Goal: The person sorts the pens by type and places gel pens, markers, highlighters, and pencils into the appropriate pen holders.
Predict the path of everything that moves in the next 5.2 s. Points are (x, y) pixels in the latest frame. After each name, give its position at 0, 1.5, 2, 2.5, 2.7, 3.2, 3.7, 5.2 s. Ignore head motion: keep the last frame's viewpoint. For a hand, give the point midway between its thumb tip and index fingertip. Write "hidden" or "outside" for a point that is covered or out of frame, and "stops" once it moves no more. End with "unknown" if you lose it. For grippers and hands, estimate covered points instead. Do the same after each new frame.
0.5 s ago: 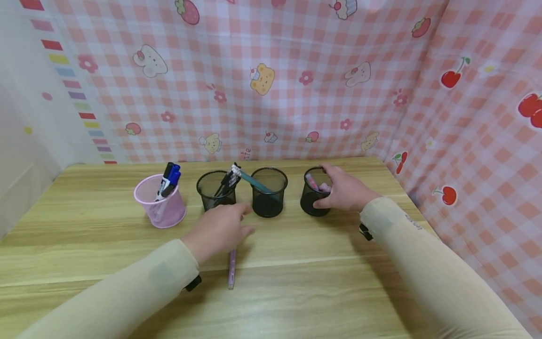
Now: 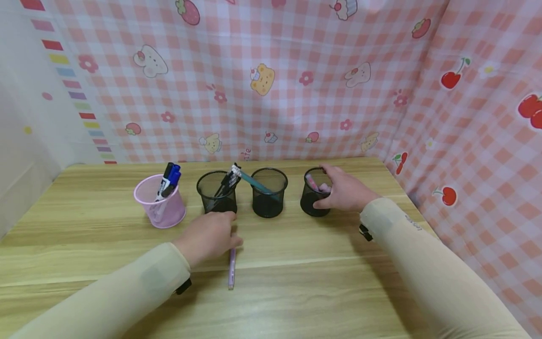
light purple highlighter pen: (232, 263) (231, 263) (230, 263) (227, 264) (227, 264) (229, 262) (233, 254) (274, 188)
left hand: (239, 226) (237, 243) (237, 245) (236, 244) (236, 244) (240, 237) (244, 221) (270, 174)

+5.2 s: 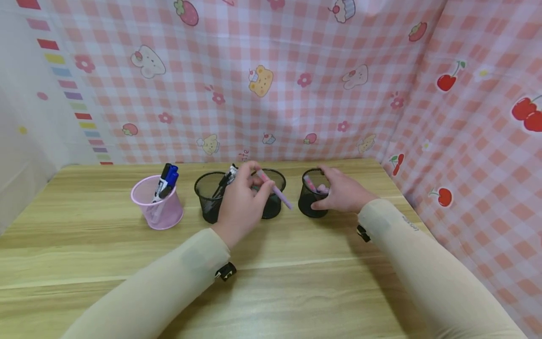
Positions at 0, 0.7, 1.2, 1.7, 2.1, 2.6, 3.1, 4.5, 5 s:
light purple highlighter pen: (274, 189) (289, 178) (298, 179) (305, 183) (308, 185) (312, 186) (314, 188) hidden hidden
left hand: (269, 175) (278, 168) (286, 170) (291, 172) (296, 175) (302, 180) (305, 185) (290, 194) unknown

